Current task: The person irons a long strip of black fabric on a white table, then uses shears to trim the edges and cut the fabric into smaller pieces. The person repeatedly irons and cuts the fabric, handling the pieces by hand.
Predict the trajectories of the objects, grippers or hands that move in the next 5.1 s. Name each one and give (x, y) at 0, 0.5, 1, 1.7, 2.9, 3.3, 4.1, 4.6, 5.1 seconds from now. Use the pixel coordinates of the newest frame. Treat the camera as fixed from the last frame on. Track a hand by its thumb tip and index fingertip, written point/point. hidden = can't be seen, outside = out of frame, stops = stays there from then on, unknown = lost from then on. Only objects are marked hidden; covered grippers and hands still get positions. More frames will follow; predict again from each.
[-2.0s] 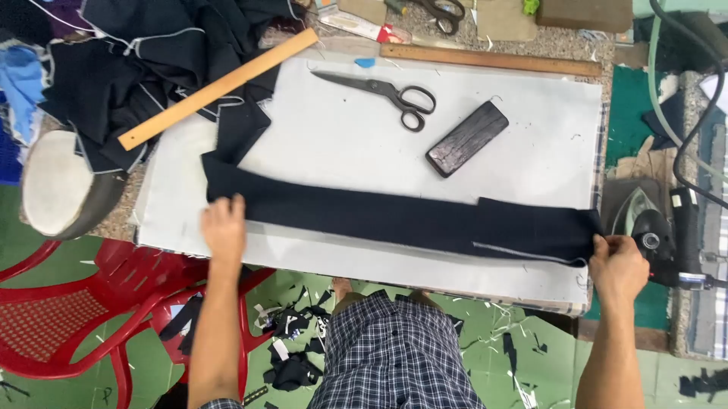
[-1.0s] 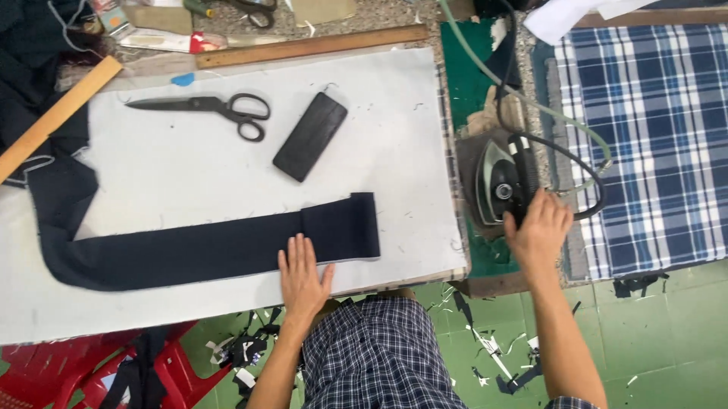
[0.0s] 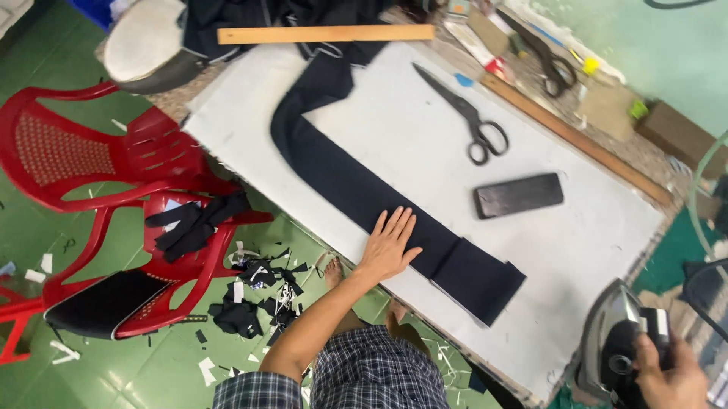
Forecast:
long black fabric strip: (364, 202) (319, 162) (278, 121) (287, 133) (287, 164) stops
steam iron: (626, 350) (378, 219) (317, 184) (316, 182) (263, 145) (333, 202) (353, 221) (332, 199) (301, 172)
black rectangular weight block: (518, 195) (518, 195) (518, 195) (518, 195) (518, 195) (518, 195) (509, 196) (457, 233) (381, 227)
left hand: (422, 248)/(414, 215) (304, 154)/(292, 132) (254, 104)/(250, 94) (204, 92)/(203, 89) (354, 235)/(346, 225) (442, 284)/(439, 281) (503, 234)/(496, 212) (437, 270)/(429, 271) (387, 247)/(384, 219)
right hand: (644, 339)/(663, 329) (363, 216)/(381, 202) (305, 182)/(325, 174) (300, 180)/(319, 171) (230, 125)/(254, 118) (301, 189)/(321, 179) (330, 213)/(344, 199) (305, 184)/(325, 179) (270, 155)/(294, 150)

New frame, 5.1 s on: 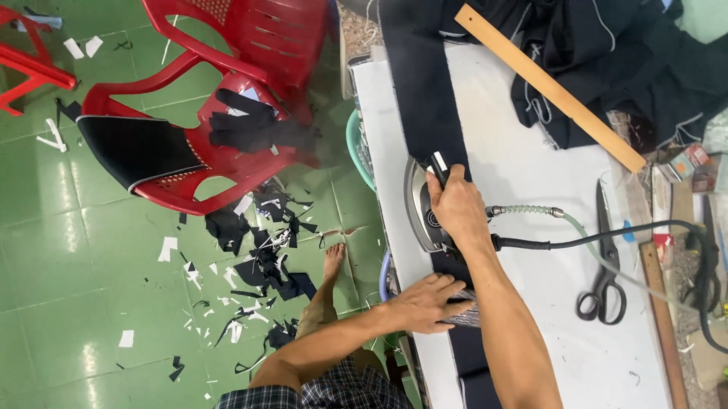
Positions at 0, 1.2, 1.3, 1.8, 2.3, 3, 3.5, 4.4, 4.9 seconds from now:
steam iron: (439, 207) (423, 132) (423, 128) (419, 116) (423, 166) (436, 252) (454, 311) (429, 205) (420, 87)
black rectangular weight block: (464, 308) (452, 272) (452, 272) (452, 272) (444, 276) (464, 363) outside (316, 242) (277, 128)
left hand: (452, 326)/(471, 303) (366, 140)/(367, 145) (356, 144)/(358, 149) (373, 204)/(372, 200) (471, 326)/(479, 284) outside/(497, 401) outside (294, 237)/(336, 238) (255, 120)/(288, 131)
right hand: (430, 174)/(451, 183) (418, 104)/(441, 101) (417, 99)/(440, 95) (414, 87)/(436, 80) (417, 142)/(437, 136) (430, 232)/(446, 226) (444, 288)/(464, 290) (421, 179)/(438, 190) (418, 52)/(433, 73)

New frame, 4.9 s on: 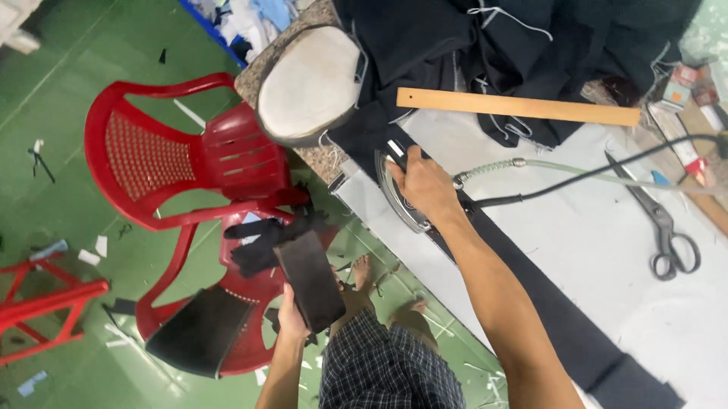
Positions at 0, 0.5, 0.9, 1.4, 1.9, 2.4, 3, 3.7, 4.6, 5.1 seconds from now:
steam iron: (409, 187) (487, 260) (577, 348) (553, 323) (477, 240) (546, 320) (573, 360) (540, 358) (484, 286) (596, 381)
black rectangular weight block: (309, 281) (427, 245) (517, 293) (428, 190) (422, 183) (420, 182) (421, 189) (413, 217) (402, 177) (437, 215)
left hand: (287, 283)/(316, 268) (410, 264)/(417, 232) (497, 307)/(517, 288) (421, 205)/(427, 180) (407, 188)/(417, 173) (409, 190)/(415, 175) (412, 207)/(420, 180) (408, 234)/(405, 210) (399, 186)/(396, 170) (429, 229)/(429, 204)
right hand: (390, 163)/(412, 167) (484, 230)/(492, 240) (600, 326)/(602, 336) (559, 309)/(570, 306) (476, 210)/(484, 220) (577, 297)/(575, 312) (613, 338)/(604, 357) (522, 368)/(534, 347) (469, 274)/(482, 265) (606, 365)/(611, 354)

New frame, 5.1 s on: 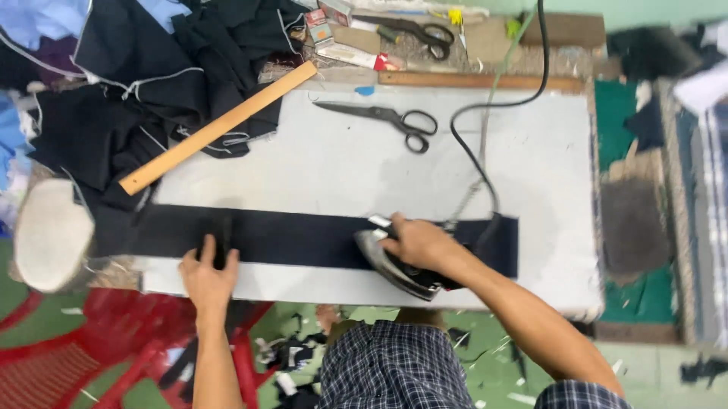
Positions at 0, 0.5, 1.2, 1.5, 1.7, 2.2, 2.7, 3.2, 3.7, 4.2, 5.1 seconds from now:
steam iron: (404, 259) (521, 161) (527, 155) (527, 155) (527, 155) (527, 155) (527, 155) (527, 155) (527, 155) (520, 159) (532, 160)
black rectangular weight block: (215, 239) (382, 226) (258, 231) (258, 233) (258, 232) (258, 229) (259, 229) (260, 225) (263, 230) stops
large metal shears: (387, 117) (387, 117) (396, 135) (468, 206) (486, 213) (461, 215) (396, 209) (387, 142) (361, 124) stops
left hand: (232, 251)/(209, 235) (394, 245)/(386, 222) (280, 232)/(254, 230) (278, 231)/(251, 230) (277, 230)/(251, 228) (278, 229)/(252, 227) (281, 229)/(254, 227) (283, 226)/(257, 223) (282, 232)/(258, 227) (288, 231)/(266, 225) (289, 234)/(265, 228)
right hand: (382, 245)/(395, 231) (505, 144)/(525, 125) (410, 164)/(416, 144) (506, 225)/(490, 213) (517, 227)/(508, 222) (485, 228)/(478, 222) (412, 213)/(425, 222) (401, 174)/(409, 161) (387, 151)/(378, 140) (565, 166)/(560, 144) (355, 264)/(360, 232)

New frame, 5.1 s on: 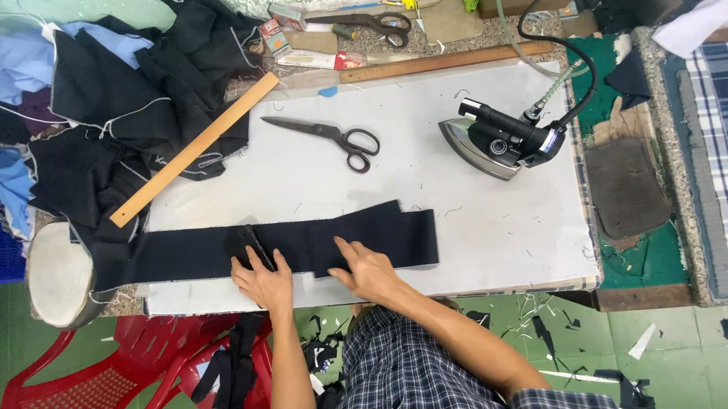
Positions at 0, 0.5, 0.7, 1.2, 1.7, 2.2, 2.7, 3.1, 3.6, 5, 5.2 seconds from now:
long black fabric strip: (298, 244) (295, 245) (298, 247) (439, 240) (394, 237) (337, 214) stops
steam iron: (500, 142) (500, 142) (500, 142) (500, 142) (500, 142) (491, 139) (496, 146) (432, 224) (367, 254) (374, 252) (394, 251)
black rectangular weight block: (248, 250) (249, 248) (250, 259) (260, 273) (335, 261) (482, 237) (235, 277) (187, 279) (187, 279) (455, 292) (494, 276)
left hand: (273, 250)/(248, 248) (275, 251)/(251, 246) (267, 260)/(248, 247) (278, 280)/(258, 265) (351, 280)/(339, 258) (495, 260)/(494, 235) (256, 279)/(238, 270) (312, 238)/(292, 222) (294, 242)/(281, 224) (473, 302)/(448, 282) (516, 291)/(491, 258)
right hand: (334, 271)/(336, 239) (415, 238)/(438, 235) (426, 234)/(437, 236) (621, 235)/(636, 244) (500, 219)/(507, 208) (530, 155)/(513, 128) (482, 133)/(489, 120) (424, 228)/(421, 199) (355, 266)/(361, 243) (347, 270)/(351, 246) (368, 272)/(370, 242)

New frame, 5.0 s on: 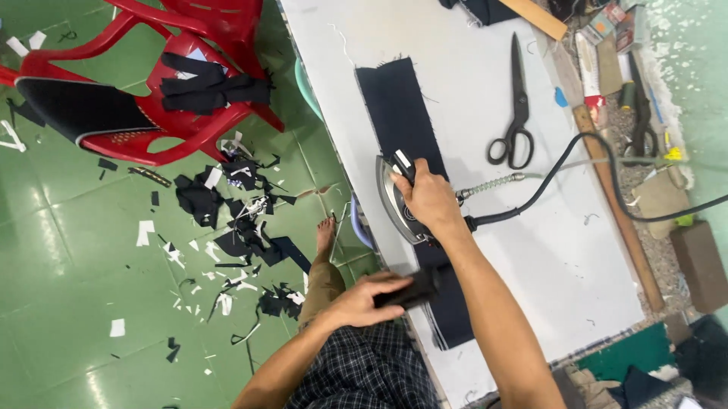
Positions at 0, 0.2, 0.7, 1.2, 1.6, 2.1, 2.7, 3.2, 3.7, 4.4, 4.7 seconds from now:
steam iron: (409, 199) (419, 216) (422, 222) (417, 220) (408, 175) (398, 130) (392, 111) (388, 99) (388, 123) (385, 112) (381, 101)
black rectangular weight block: (407, 291) (440, 325) (449, 344) (445, 327) (422, 267) (424, 218) (408, 188) (408, 190) (411, 200) (416, 206) (416, 206)
left hand: (404, 312)/(414, 281) (435, 349)/(453, 316) (438, 364)/(455, 332) (437, 349)/(461, 325) (430, 302)/(460, 289) (409, 228)/(447, 238) (410, 194)/(412, 174) (414, 202)/(413, 173) (437, 240)/(445, 206) (439, 245)/(450, 211) (437, 248)/(449, 212)
right hand: (394, 176)/(414, 173) (403, 198)/(425, 191) (414, 202)/(426, 184) (406, 197)/(424, 196) (391, 143)/(413, 145) (372, 84)/(397, 89) (367, 63)/(389, 65) (360, 49)/(382, 50) (356, 86)/(382, 87) (356, 66)/(379, 74) (342, 63)/(375, 54)

